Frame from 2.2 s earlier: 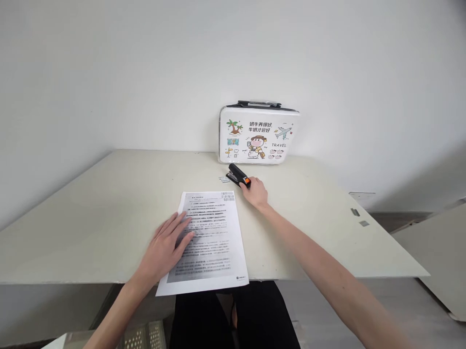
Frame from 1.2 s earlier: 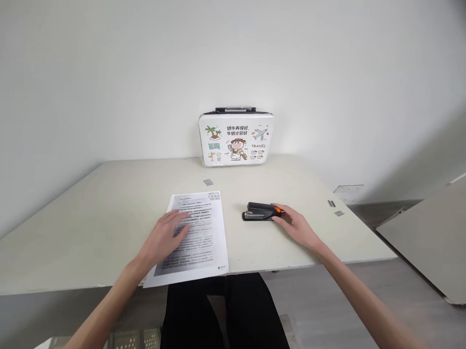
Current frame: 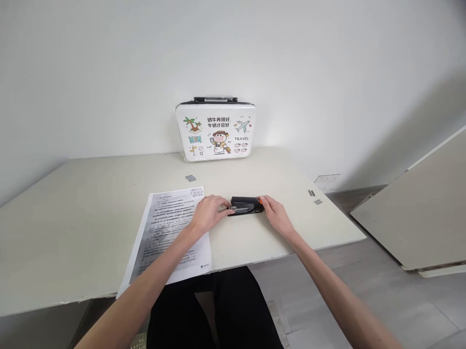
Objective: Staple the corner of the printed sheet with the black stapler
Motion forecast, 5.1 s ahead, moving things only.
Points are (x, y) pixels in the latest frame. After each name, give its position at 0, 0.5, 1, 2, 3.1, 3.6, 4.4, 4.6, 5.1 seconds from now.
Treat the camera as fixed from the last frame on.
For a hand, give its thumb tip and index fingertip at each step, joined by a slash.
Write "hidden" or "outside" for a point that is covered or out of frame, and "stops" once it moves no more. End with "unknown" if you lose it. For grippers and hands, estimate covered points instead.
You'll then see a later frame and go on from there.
printed paper sheet: (170, 237) (170, 237) (170, 237) (170, 237) (170, 237) (170, 237) (170, 237) (176, 247) (201, 270)
strip of silver staples: hidden hidden (191, 179) (217, 206) hidden hidden hidden hidden hidden
left hand: (233, 208)/(229, 210) (216, 211)/(214, 209) (193, 180)/(193, 182) (218, 206)/(220, 206) (216, 211)/(216, 210) (234, 224)/(232, 217) (179, 191)/(174, 193) (184, 196)/(178, 198) (204, 212)/(200, 206)
right hand: (262, 197)/(254, 203) (262, 198)/(253, 202) (262, 197)/(253, 201) (263, 198)/(254, 204) (255, 204)/(252, 201) (252, 215)/(251, 206) (251, 215)/(251, 208) stops

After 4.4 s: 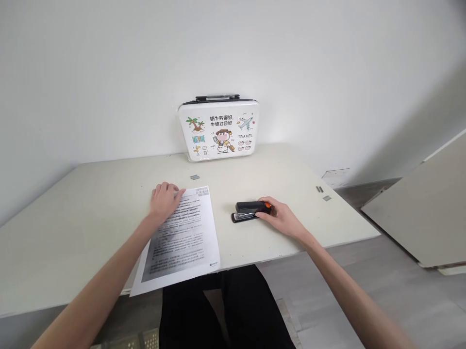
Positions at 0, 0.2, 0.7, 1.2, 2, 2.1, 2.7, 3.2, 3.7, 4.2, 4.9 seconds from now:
black stapler with orange button: (251, 210) (251, 210) (252, 211) (247, 212) (243, 213) stops
printed paper sheet: (178, 237) (184, 246) (207, 268) (203, 270) (216, 274) stops
left hand: (185, 190)/(180, 192) (190, 196)/(184, 198) (210, 210)/(206, 205) (224, 242)/(231, 226) (238, 246)/(244, 228) stops
right hand: (258, 212)/(257, 205) (258, 213)/(257, 205) (256, 215)/(257, 207) (248, 198)/(245, 201) (230, 194)/(232, 203) (230, 195)/(232, 203) (232, 198)/(233, 206) stops

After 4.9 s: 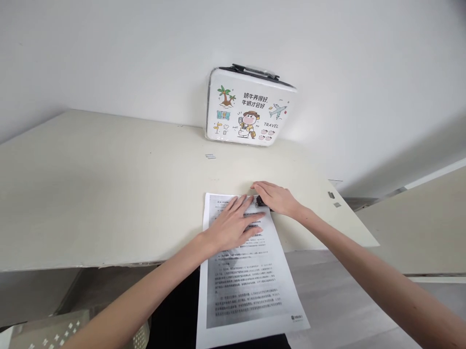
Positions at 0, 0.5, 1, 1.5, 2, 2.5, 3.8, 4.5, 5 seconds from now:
black stapler with orange button: (262, 202) (261, 201) (260, 202) (265, 201) (279, 205) (291, 206) (321, 190) (243, 176) (226, 173)
printed paper sheet: (245, 260) (245, 259) (246, 258) (244, 259) (229, 259) (230, 254) (311, 190) (303, 194) (303, 194)
left hand: (262, 229)/(265, 216) (263, 230)/(266, 216) (262, 229)/(265, 216) (260, 228)/(264, 215) (245, 229)/(251, 215) (219, 231)/(229, 208) (295, 188)/(292, 176) (210, 162)/(210, 166) (198, 162)/(201, 164)
right hand: (259, 187)/(251, 191) (259, 186)/(251, 191) (257, 189)/(249, 186) (265, 184)/(257, 188) (285, 213)/(287, 207) (297, 212)/(295, 208) (327, 198)/(326, 193) (248, 180)/(248, 177) (242, 168)/(234, 172)

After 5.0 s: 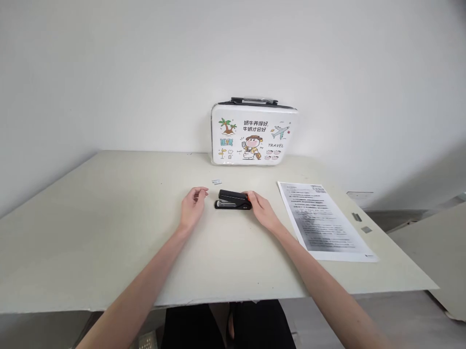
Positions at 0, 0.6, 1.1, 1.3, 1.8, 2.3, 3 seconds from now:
left hand: (204, 192)/(208, 192) (198, 188)/(200, 190) (200, 194)/(213, 192) (203, 197)/(213, 192) (203, 192)/(212, 193) (209, 197)/(206, 187) (224, 211)/(223, 194)
right hand: (248, 195)/(241, 198) (239, 205)/(241, 199) (247, 207)/(235, 206) (246, 208)/(232, 209) (253, 207)/(242, 201) (249, 201)/(250, 195) (245, 202)/(250, 196)

